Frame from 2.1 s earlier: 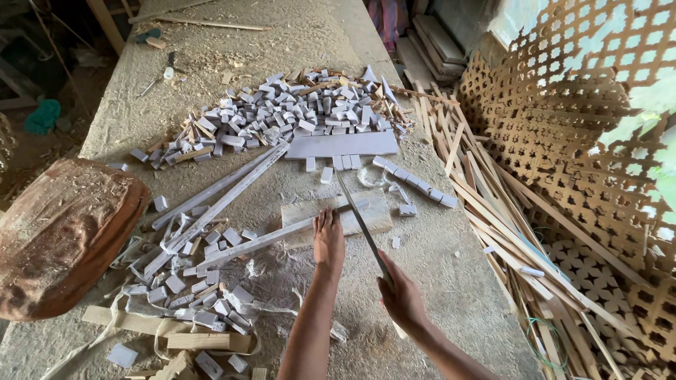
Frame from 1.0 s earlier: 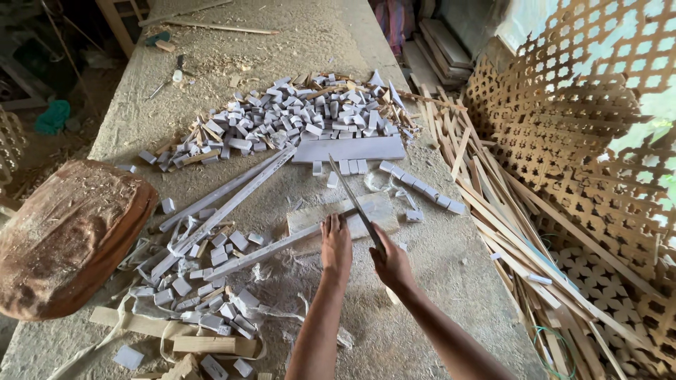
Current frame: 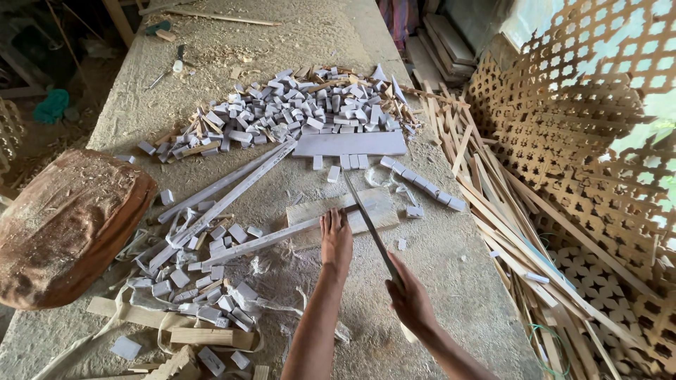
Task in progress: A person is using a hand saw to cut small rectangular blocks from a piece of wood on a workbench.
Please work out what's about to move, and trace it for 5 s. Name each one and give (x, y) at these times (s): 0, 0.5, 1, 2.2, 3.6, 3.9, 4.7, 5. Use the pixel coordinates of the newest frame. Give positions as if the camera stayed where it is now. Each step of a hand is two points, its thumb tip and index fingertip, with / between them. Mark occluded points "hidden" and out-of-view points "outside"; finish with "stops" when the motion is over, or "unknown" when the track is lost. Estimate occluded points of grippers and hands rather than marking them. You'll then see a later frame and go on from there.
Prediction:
hand saw: (382, 251) (384, 251) (373, 235) (381, 246) (367, 222) stops
right hand: (388, 283)/(391, 255) (389, 282)/(392, 255) (378, 264)/(379, 236) (389, 280)/(390, 250) (371, 248)/(369, 222) stops

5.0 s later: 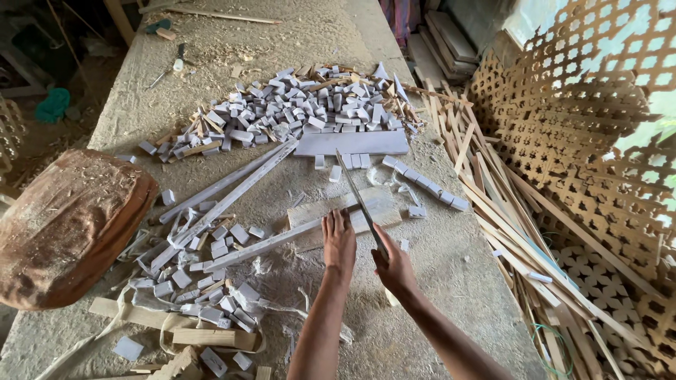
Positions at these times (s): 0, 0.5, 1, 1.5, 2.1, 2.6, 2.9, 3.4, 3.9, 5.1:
hand saw: (371, 225) (379, 240) (390, 255) (378, 235) (374, 226) (375, 229) (379, 237) (378, 236) (374, 232) (387, 251)
left hand: (344, 239)/(345, 212) (341, 238)/(345, 215) (343, 236)/(346, 209) (342, 236)/(346, 210) (348, 226)/(341, 208) (344, 225)/(340, 217) (342, 235)/(341, 225) (337, 229)/(332, 215) stops
right hand: (373, 252)/(374, 223) (384, 270)/(389, 244) (398, 290)/(402, 261) (385, 263)/(387, 235) (377, 255)/(378, 234) (384, 262)/(383, 242) (384, 269)/(392, 246) (382, 267)/(388, 240) (381, 263)/(383, 235) (395, 286)/(399, 254)

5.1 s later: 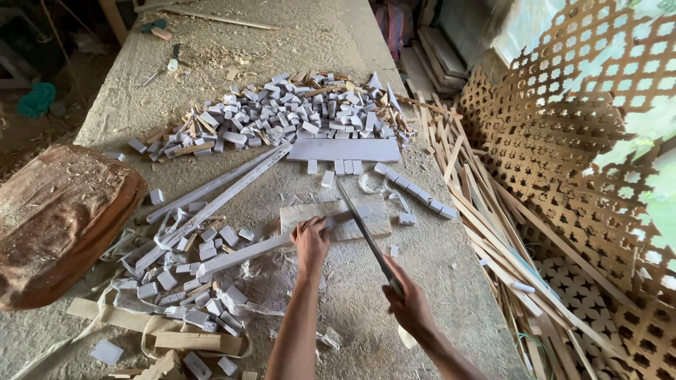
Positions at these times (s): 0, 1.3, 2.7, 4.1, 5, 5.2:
hand saw: (377, 253) (361, 227) (380, 256) (380, 254) (363, 227) (360, 224)
right hand: (384, 288)/(389, 257) (366, 257)/(366, 227) (388, 288)/(392, 261) (388, 288)/(393, 256) (366, 254)/(368, 223) (364, 250)/(365, 221)

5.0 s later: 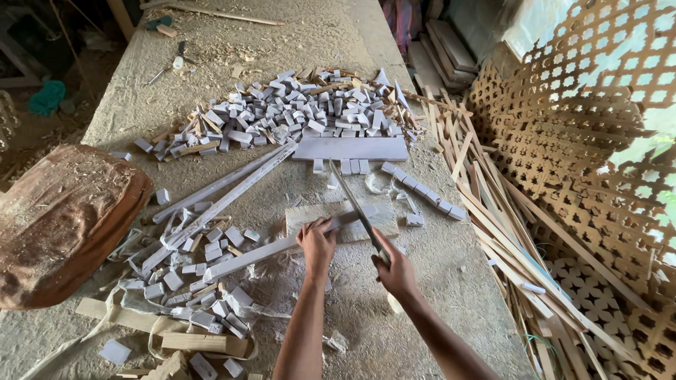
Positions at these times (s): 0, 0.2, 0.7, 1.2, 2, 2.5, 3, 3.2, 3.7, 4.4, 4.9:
hand saw: (370, 231) (367, 228) (376, 244) (385, 260) (383, 249) (378, 240) (371, 231) (373, 235) (384, 252) (395, 267) (381, 252)
right hand: (373, 258)/(375, 227) (371, 254)/(372, 224) (378, 272)/(384, 242) (392, 295)/(398, 264) (388, 279)/(394, 249) (387, 268)/(385, 239) (378, 261)/(378, 233) (377, 265)/(378, 234) (389, 283)/(395, 253) (402, 303)/(405, 270) (387, 283)/(393, 255)

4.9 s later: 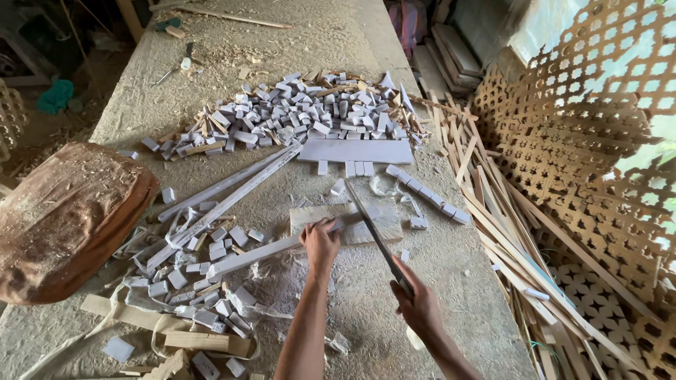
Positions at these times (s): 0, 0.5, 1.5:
hand saw: (386, 254) (371, 228) (375, 235)
right hand: (391, 285)/(398, 258) (374, 255)/(375, 229) (381, 264)/(381, 238)

